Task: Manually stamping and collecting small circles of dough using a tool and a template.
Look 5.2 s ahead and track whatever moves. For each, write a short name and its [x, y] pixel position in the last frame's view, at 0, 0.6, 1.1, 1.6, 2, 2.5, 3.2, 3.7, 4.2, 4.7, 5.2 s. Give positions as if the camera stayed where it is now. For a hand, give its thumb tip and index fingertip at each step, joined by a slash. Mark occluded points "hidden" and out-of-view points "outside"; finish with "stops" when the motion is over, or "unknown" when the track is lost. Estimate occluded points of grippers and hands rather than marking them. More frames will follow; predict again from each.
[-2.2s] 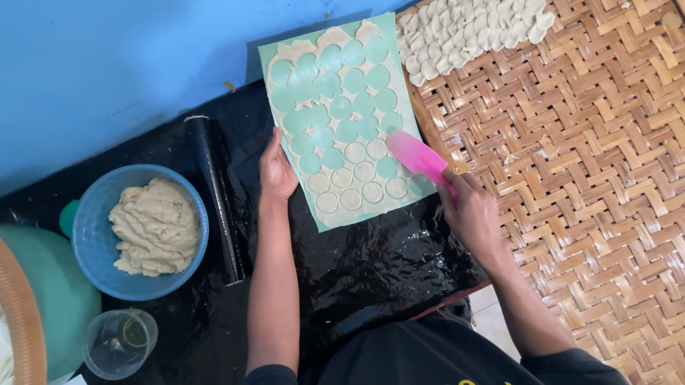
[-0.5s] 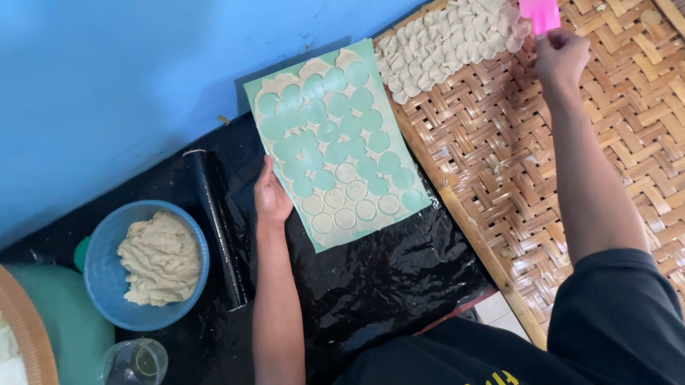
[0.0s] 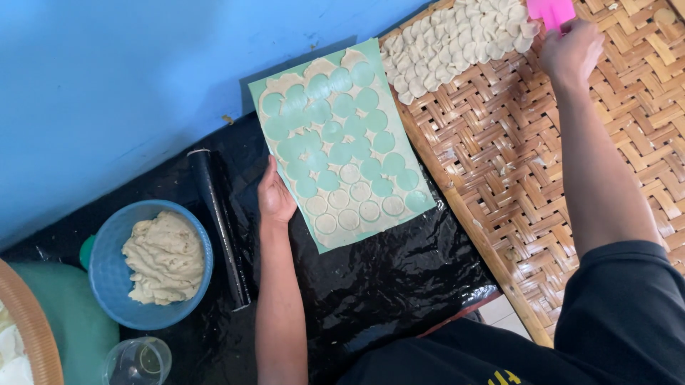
pink spatula: [552, 13] [429, 123] [386, 179] [382, 181] [394, 162] [548, 27] [553, 17] [453, 97] [429, 199] stops
small dough circle: [350, 173] [350, 173] [350, 173] [350, 173] [362, 151] [521, 18] hidden hidden hidden hidden hidden
right hand: [556, 33]/[561, 32] [452, 149]/[456, 143] [407, 203]/[412, 192] [405, 201]/[408, 190] [419, 193]/[416, 188] [548, 57]/[546, 57] [559, 41]/[564, 39] [477, 125]/[478, 116] [456, 222]/[459, 209] [459, 220]/[460, 208] [462, 223]/[457, 216]

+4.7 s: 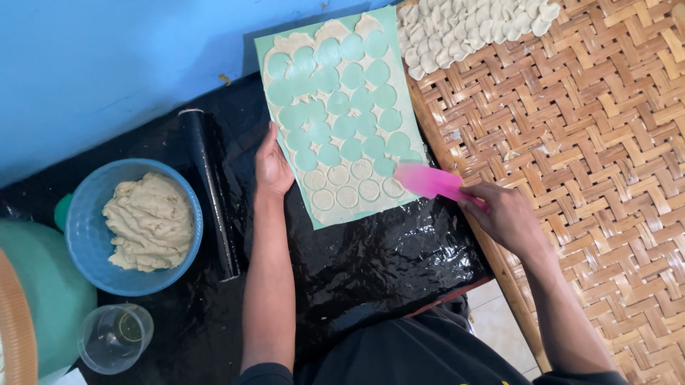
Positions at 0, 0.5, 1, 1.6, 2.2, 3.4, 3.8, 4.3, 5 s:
pink spatula: [433, 183] [429, 184] [505, 101] [583, 5] [589, 2] [403, 162] [395, 166] [459, 108] [582, 21]
small dough circle: [393, 187] [391, 185] [471, 77] outside outside hidden hidden hidden hidden
small dough circle: [362, 169] [362, 169] [362, 169] [362, 169] [362, 169] [362, 169] [358, 158] [425, 86] outside
right hand: [462, 202]/[463, 191] [463, 205]/[458, 198] [524, 138]/[515, 137] [584, 36]/[578, 40] [592, 41]/[601, 29] [425, 189]/[429, 178] [418, 189]/[422, 177] [477, 140]/[474, 140] [582, 52]/[586, 51]

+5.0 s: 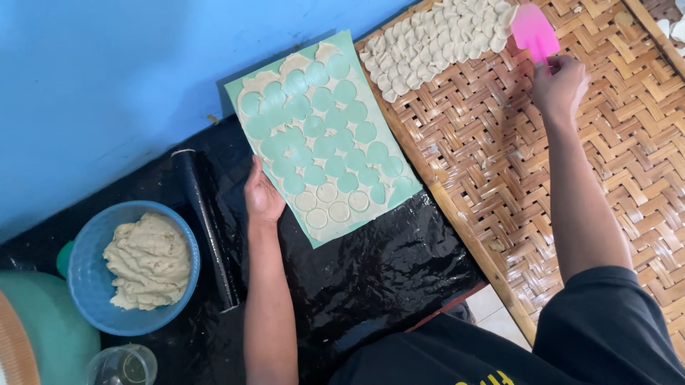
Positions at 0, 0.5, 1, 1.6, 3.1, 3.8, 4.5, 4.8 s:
pink spatula: [537, 37] [535, 29] [391, 187] [392, 192] [454, 121] outside outside [517, 68]
small dough circle: [359, 201] [359, 201] [359, 201] [359, 201] [419, 103] hidden hidden hidden
left hand: [254, 157]/[270, 140] [252, 156]/[268, 139] [250, 156]/[269, 138] [248, 155]/[267, 137] [255, 152]/[273, 135] [255, 149]/[272, 132] [257, 147]/[270, 130] [260, 142]/[272, 126]
right hand: [542, 65]/[546, 64] [543, 69]/[549, 59] [419, 208]/[420, 195] [420, 212]/[422, 199] [476, 154]/[470, 152] outside/[544, 0] [560, 12]/outside [525, 104]/[532, 95]

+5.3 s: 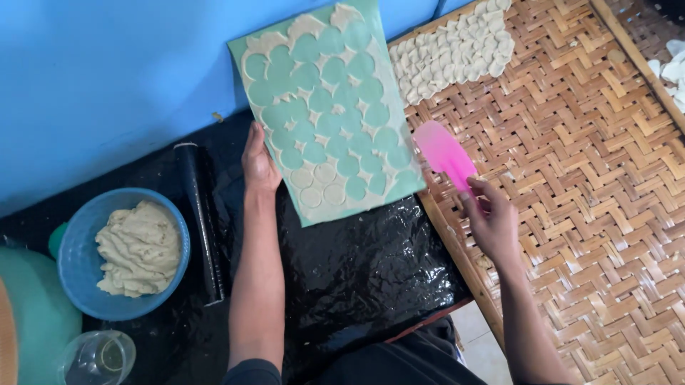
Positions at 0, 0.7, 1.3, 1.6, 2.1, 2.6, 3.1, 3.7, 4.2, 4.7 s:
pink spatula: [448, 157] [381, 188] [378, 187] [378, 185] [515, 50] [548, 7] [552, 2] [371, 158] [367, 163] [363, 164]
small dough circle: [334, 194] [334, 194] [334, 194] [334, 183] [497, 26] outside outside hidden hidden hidden
right hand: [463, 195]/[468, 181] [405, 215]/[406, 200] [403, 207]/[406, 196] [407, 209]/[406, 197] [518, 86]/[518, 83] [550, 34]/[546, 41] [564, 39]/[565, 18] [398, 182]/[398, 167] [392, 188]/[392, 172] [389, 185]/[387, 173]

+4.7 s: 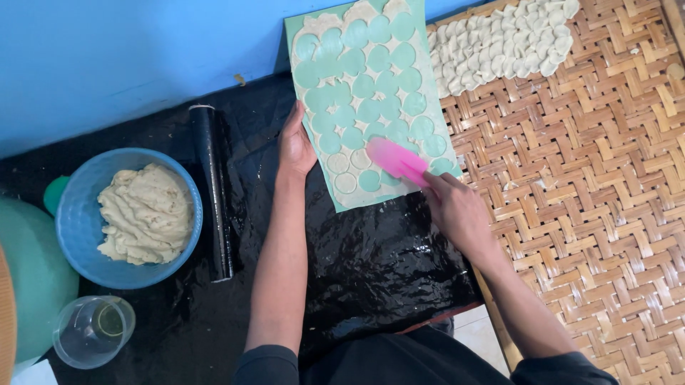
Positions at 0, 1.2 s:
pink spatula: [401, 163] [507, 98]
small dough circle: [361, 159] [487, 71]
right hand: [426, 189]/[425, 175] [517, 138]/[511, 131]

